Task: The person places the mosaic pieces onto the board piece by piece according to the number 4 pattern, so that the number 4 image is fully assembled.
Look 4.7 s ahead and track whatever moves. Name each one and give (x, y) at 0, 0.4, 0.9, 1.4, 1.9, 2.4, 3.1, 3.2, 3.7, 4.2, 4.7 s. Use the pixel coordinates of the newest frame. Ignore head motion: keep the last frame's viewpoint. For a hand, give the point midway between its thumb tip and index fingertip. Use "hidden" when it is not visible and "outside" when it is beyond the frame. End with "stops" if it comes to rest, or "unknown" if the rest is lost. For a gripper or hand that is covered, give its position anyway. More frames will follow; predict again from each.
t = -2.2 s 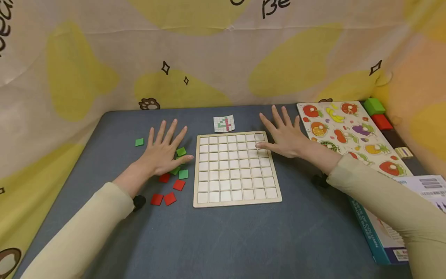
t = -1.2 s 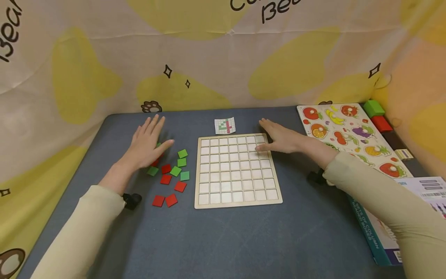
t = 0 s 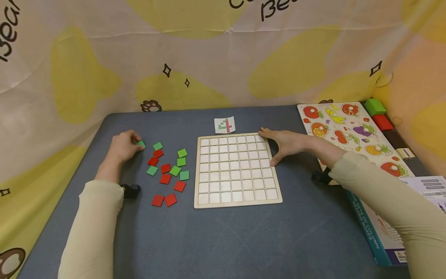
green square tile: (141, 145) (178, 127) (242, 136) (242, 139) stops
green square tile: (157, 146) (157, 146) (157, 146) (157, 146) (157, 146) (157, 146) (153, 144) (157, 139) (213, 132) (235, 144) (233, 148)
left hand: (139, 143) (176, 126) (240, 132) (241, 136) (217, 128) (154, 139) (153, 143) (156, 138) (209, 130) (232, 143) (232, 145)

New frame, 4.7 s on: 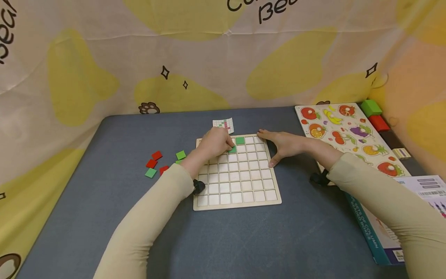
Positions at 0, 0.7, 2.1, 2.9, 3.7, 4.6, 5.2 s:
lime green square tile: (180, 155) (180, 155) (220, 153) (223, 158) stops
lime green square tile: (180, 164) (180, 164) (180, 164) (180, 164) (180, 164) (207, 158) (214, 168)
left hand: (231, 147) (178, 149) (217, 150) (217, 154) (178, 163) (203, 155) (210, 166)

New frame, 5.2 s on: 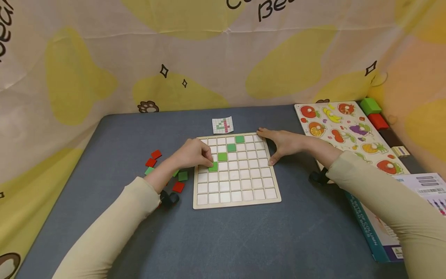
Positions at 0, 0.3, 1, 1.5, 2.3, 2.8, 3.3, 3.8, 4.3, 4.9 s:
green square tile: (183, 176) (183, 176) (184, 175) (190, 164) (214, 176) stops
lime green square tile: (175, 173) (175, 173) (175, 173) (175, 173) (175, 173) (175, 173) (175, 173) (175, 171) (183, 165) (220, 171)
left hand: (209, 165) (210, 165) (184, 176) (189, 167) (210, 175) (211, 176) (189, 166) (174, 172) (182, 166) (219, 170)

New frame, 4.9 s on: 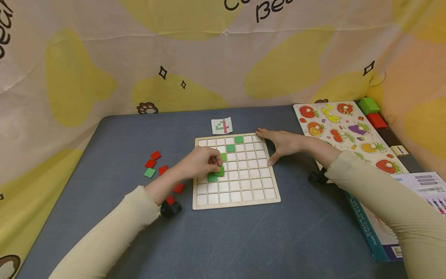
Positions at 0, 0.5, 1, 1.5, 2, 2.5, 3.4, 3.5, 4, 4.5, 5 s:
green square tile: (149, 173) (149, 173) (149, 173) (149, 173) (151, 174) (209, 163) (234, 175) stops
left hand: (218, 170) (221, 175) (199, 164) (148, 171) (148, 174) (205, 163) (232, 174) (232, 173) (181, 148) (155, 155) (155, 155)

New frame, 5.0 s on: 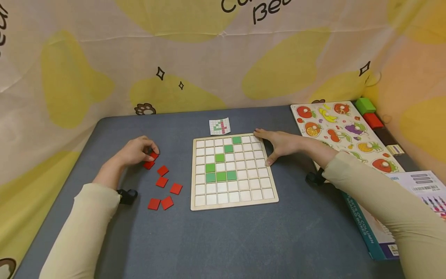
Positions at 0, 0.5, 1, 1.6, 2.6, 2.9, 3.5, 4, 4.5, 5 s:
red square tile: (154, 156) (154, 156) (156, 155) (225, 140) (238, 148) stops
red square tile: (148, 165) (148, 165) (148, 165) (148, 165) (148, 165) (148, 165) (148, 165) (152, 156) (183, 141) (230, 149)
left hand: (153, 156) (153, 153) (154, 153) (222, 138) (232, 141) (195, 137) (152, 160) (151, 158) (181, 140) (228, 147)

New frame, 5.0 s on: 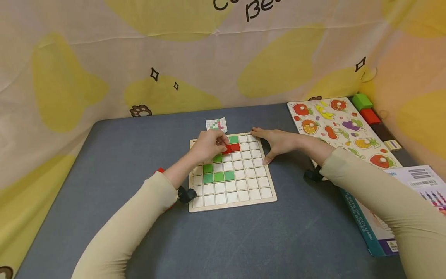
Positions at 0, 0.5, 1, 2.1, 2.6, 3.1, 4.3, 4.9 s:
red square tile: (226, 149) (237, 155) stops
red square tile: (160, 170) (160, 170) (160, 170) (160, 170) (168, 160) (229, 155) (238, 164) (238, 164)
left hand: (224, 147) (235, 154) (226, 149) (156, 174) (166, 158) (225, 153) (192, 167) (159, 185)

